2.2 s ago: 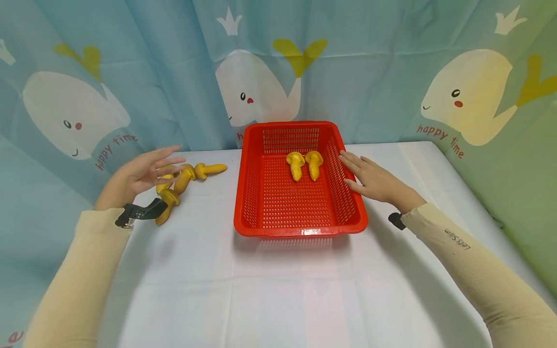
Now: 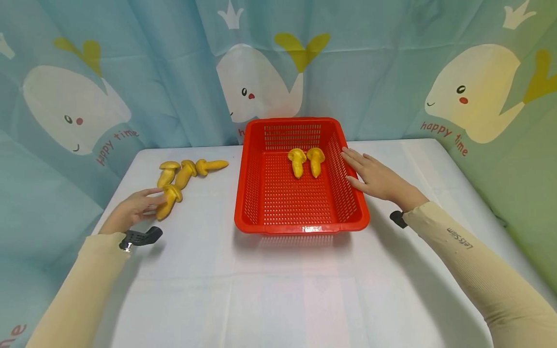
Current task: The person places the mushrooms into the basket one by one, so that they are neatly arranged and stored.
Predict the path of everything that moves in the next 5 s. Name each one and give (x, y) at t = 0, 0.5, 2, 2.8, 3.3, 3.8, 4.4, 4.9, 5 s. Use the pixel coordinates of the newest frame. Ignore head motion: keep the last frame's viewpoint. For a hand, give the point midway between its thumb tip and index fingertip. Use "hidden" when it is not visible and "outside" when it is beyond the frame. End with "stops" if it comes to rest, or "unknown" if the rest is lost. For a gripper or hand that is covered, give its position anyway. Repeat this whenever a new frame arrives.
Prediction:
yellow mushroom: (169, 201) (172, 201) (175, 197) (167, 174) (171, 164) (182, 150) (201, 122) (230, 107) (237, 106)
left hand: (161, 195) (165, 198) (169, 197) (162, 173) (167, 162) (178, 146) (198, 121) (228, 108) (234, 108)

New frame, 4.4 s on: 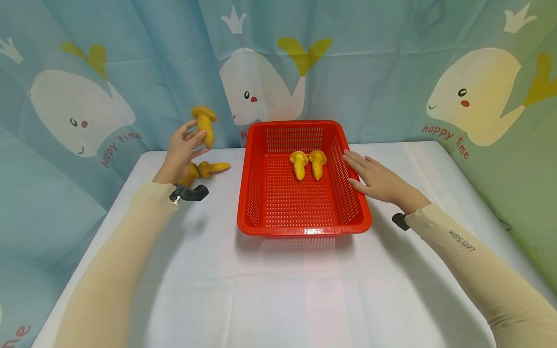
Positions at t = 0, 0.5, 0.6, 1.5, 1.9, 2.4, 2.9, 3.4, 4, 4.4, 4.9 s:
yellow mushroom: (205, 125) (233, 110) (240, 109) (281, 127) (283, 142) (282, 154) (283, 160) (283, 164) (284, 165) (287, 163) (285, 159)
left hand: (202, 124) (231, 111) (237, 111) (278, 126) (280, 141) (281, 154) (279, 158) (281, 166) (283, 166) (284, 165) (278, 163)

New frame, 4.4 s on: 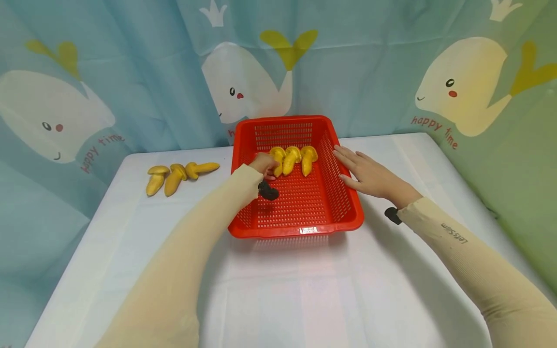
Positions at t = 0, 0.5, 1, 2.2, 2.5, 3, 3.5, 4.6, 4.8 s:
left hand: (275, 162) (268, 161) (268, 161) (265, 143) (258, 139) (226, 131) (172, 133) (142, 159) (141, 162)

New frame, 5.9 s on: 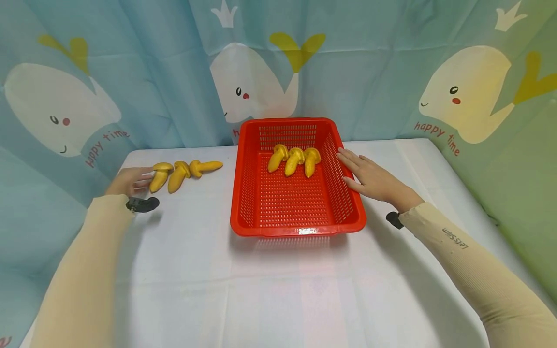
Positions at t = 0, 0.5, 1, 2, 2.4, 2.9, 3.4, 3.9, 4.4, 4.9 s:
yellow mushroom: (160, 177) (160, 177) (162, 177) (152, 176) (142, 172) (130, 160) (130, 144) (159, 132) (205, 127) (254, 130)
left hand: (145, 171) (152, 175) (159, 177) (146, 177) (137, 172) (126, 159) (127, 143) (157, 131) (202, 126) (251, 130)

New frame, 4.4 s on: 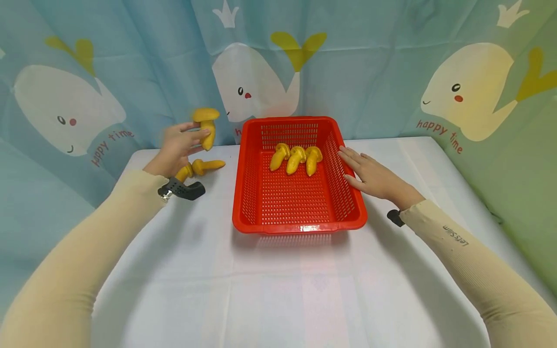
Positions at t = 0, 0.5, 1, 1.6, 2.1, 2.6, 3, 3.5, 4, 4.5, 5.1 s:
yellow mushroom: (207, 127) (255, 129) (289, 140) (307, 158) (315, 167) (316, 174) (316, 180) (314, 186) stops
left hand: (205, 126) (252, 130) (286, 140) (306, 156) (314, 166) (315, 172) (315, 180) (314, 187) stops

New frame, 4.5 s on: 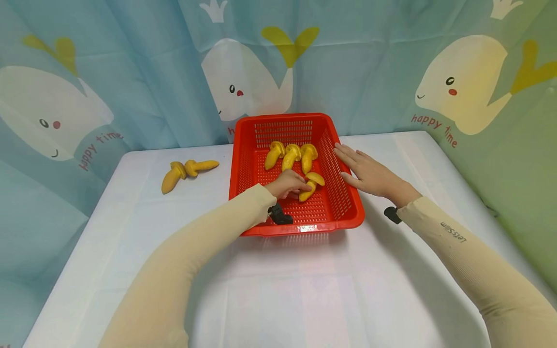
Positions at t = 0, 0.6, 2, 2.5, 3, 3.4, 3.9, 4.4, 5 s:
left hand: (310, 188) (307, 189) (301, 181) (294, 169) (274, 156) (252, 149) (221, 139) (194, 144) (179, 154)

